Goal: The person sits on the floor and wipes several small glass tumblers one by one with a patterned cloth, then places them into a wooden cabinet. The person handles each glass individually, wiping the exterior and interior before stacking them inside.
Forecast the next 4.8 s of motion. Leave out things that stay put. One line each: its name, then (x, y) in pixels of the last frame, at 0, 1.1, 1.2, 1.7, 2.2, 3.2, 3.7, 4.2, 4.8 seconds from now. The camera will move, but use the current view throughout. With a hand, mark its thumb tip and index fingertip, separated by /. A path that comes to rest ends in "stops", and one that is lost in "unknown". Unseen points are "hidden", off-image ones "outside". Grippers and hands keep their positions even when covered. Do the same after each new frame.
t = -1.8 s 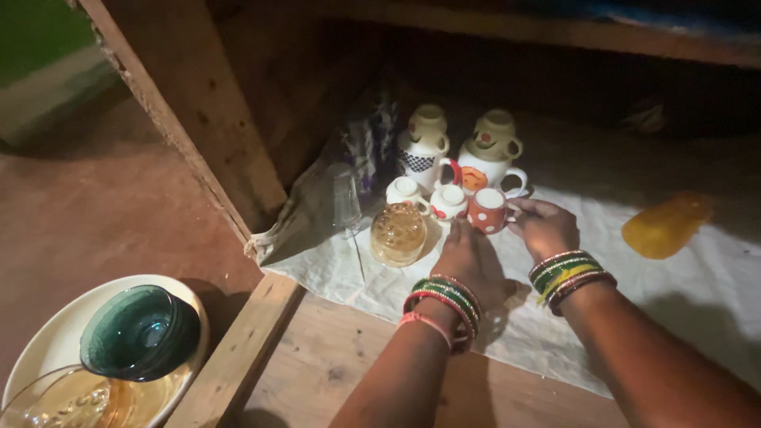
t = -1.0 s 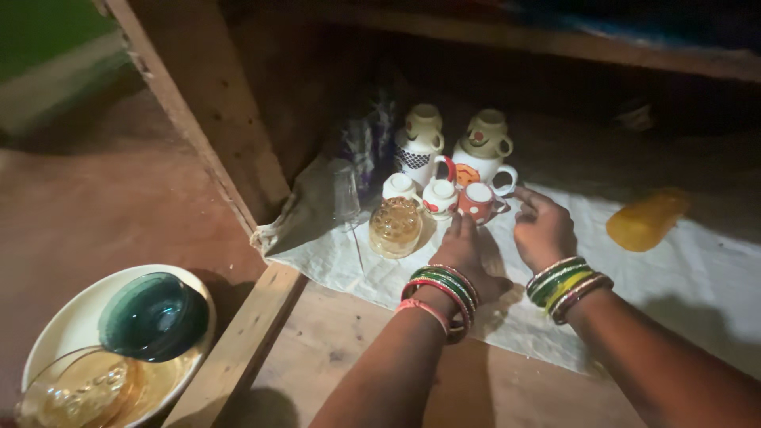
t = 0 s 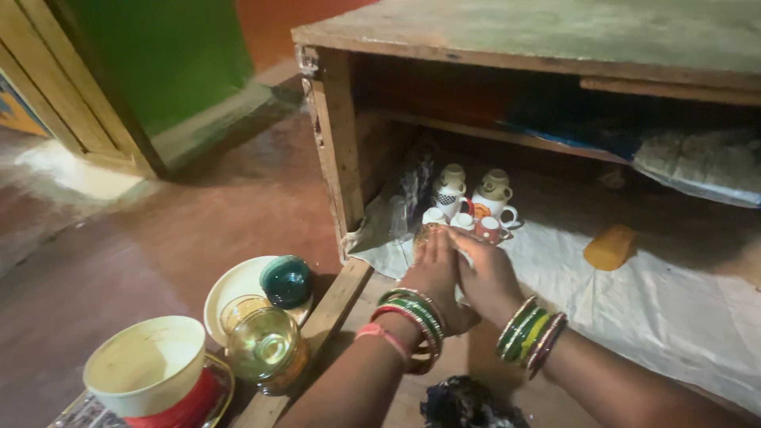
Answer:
small yellowish glass bowl: (262, 340) (262, 340) (262, 340) (262, 343) (256, 331) (420, 372) (423, 364) (426, 357) (453, 377)
black and white patterned cloth: (471, 405) (471, 405) (471, 405) (471, 405) (471, 405) outside (449, 396) (480, 386) (507, 412)
left hand: (474, 320)/(442, 231) outside/(277, 353) outside/(281, 358) outside/(276, 349) outside/(266, 332) (417, 370)/(416, 366) (415, 401)/(423, 406) (410, 366)/(417, 358) (408, 367)/(430, 363)
right hand: (453, 252)/(447, 227) (299, 379)/(273, 339) (299, 387)/(279, 346) (299, 369)/(285, 350) (292, 351)/(282, 332) outside outside/(434, 374) (481, 402)/(478, 368) (500, 404)/(467, 380)

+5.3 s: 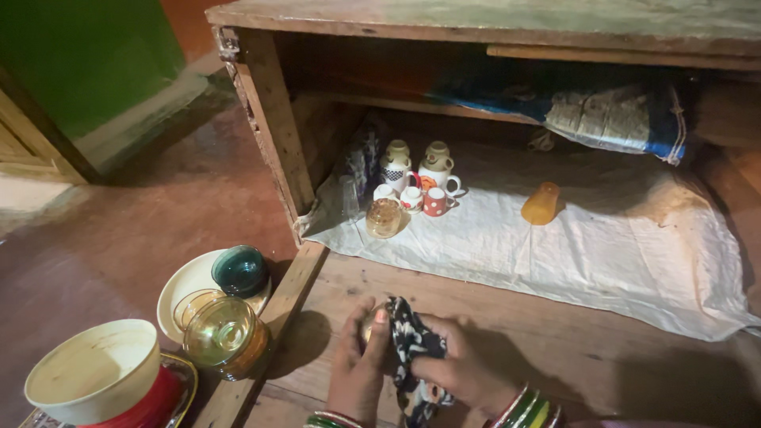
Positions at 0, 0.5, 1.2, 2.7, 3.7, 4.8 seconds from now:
small yellowish glass bowl: (373, 332) (374, 324) (370, 318) (348, 319) (399, 265) (409, 223)
black and white patterned cloth: (415, 357) (402, 338) (392, 344) (388, 363) hidden hidden
left hand: (381, 317)/(375, 304) (383, 319)/(376, 301) (378, 311)/(363, 290) (382, 334)/(339, 295) (416, 268)/(372, 255) (432, 233)/(406, 226)
right hand: (412, 367)/(405, 321) (400, 374)/(386, 332) (394, 379)/(373, 352) (393, 367)/(395, 287) (404, 277)/(406, 240) (410, 225)/(410, 205)

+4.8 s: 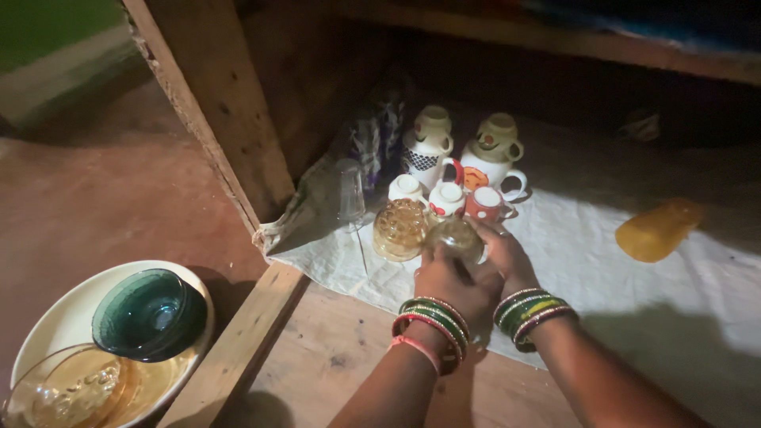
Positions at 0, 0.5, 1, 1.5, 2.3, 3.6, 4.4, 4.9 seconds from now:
left hand: (500, 279)/(450, 251) (497, 275)/(437, 249) (512, 303)/(431, 241) outside/(160, 389) outside outside outside outside
right hand: (456, 250)/(458, 214) (482, 235)/(469, 229) (448, 305)/(446, 229) outside/(137, 398) outside outside outside outside

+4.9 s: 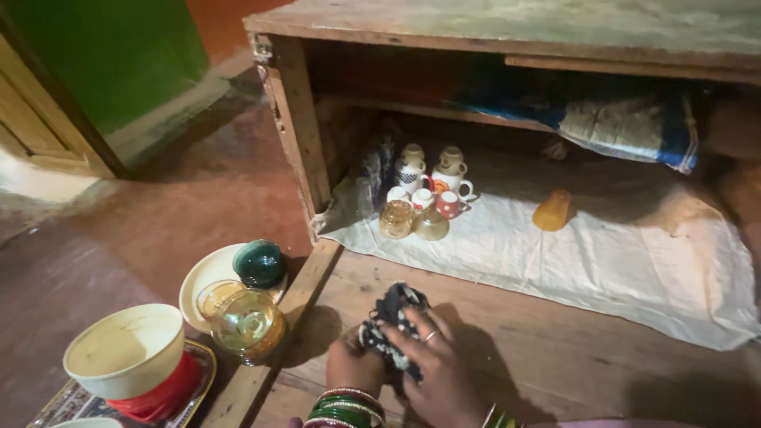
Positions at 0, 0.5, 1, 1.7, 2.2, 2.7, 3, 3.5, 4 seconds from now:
small yellowish glass bowl: (373, 313) (388, 307) (409, 316) (405, 326) (404, 320) (380, 316) (389, 311) (412, 307) (427, 272)
black and white patterned cloth: (395, 326) (428, 338) (451, 360) (420, 364) (421, 351) (405, 364) (413, 355) stops
left hand: (381, 349)/(384, 331) (388, 325)/(387, 312) (379, 328)/(392, 319) (411, 319)/(421, 314) (404, 319)/(409, 314) (399, 318)/(365, 287) (414, 328)/(370, 278) (432, 322)/(377, 278) (430, 290)/(399, 262)
right hand: (406, 369)/(386, 327) (432, 356)/(432, 315) (456, 335)/(437, 326) (435, 388)/(421, 356) (423, 376)/(408, 338) (417, 377)/(425, 320) (439, 308)/(423, 295) (445, 313)/(436, 293) (459, 277)/(453, 263)

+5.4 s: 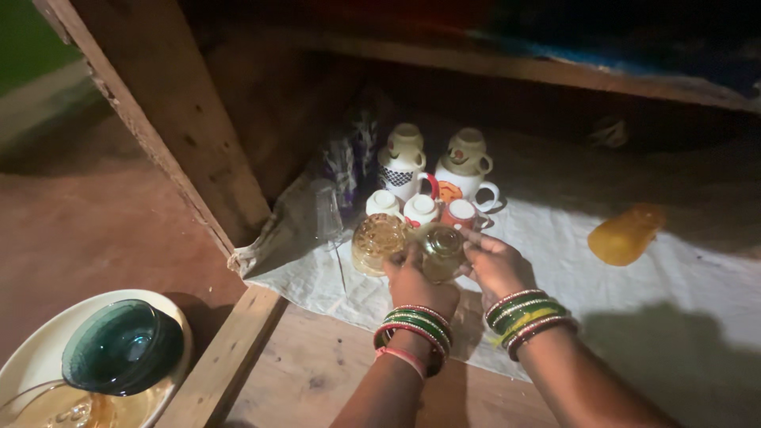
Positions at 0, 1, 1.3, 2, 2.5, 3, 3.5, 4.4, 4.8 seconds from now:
left hand: (448, 287)/(416, 243) (478, 316)/(422, 254) (478, 384)/(443, 273) outside outside outside outside outside outside
right hand: (466, 245)/(457, 235) (460, 255)/(463, 245) (456, 281)/(448, 258) outside/(217, 406) outside outside outside outside outside

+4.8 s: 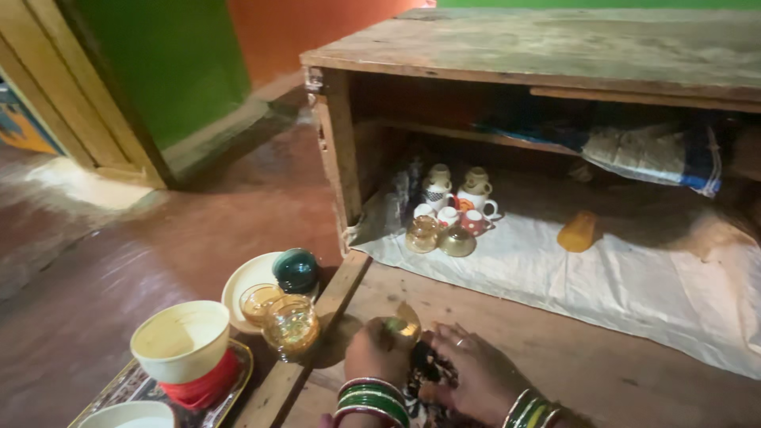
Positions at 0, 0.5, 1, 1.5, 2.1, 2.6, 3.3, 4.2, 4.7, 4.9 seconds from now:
small yellowish glass bowl: (402, 326) (401, 342) (423, 339) (410, 311) (430, 326) (434, 323) (411, 306) (420, 315) (445, 322) (445, 321)
black and white patterned cloth: (430, 374) (439, 355) (454, 354) (443, 336) (471, 355) (442, 354) (454, 371) (453, 304) (476, 320) (471, 310)
left hand: (407, 336)/(395, 329) (398, 357)/(403, 336) (417, 355)/(433, 335) (419, 335)/(420, 318) (418, 331)/(415, 300) (424, 319)/(426, 302) (418, 314)/(405, 292) (432, 321)/(420, 291) (451, 333)/(439, 297) (456, 340)/(445, 299)
right hand: (420, 391)/(423, 327) (452, 372)/(440, 343) (450, 342)/(448, 320) (445, 347)/(444, 311) (475, 330)/(451, 323) (443, 372)/(439, 349) (446, 362)/(434, 339) (453, 337)/(443, 296) (467, 318)/(474, 288) (472, 324)/(467, 295)

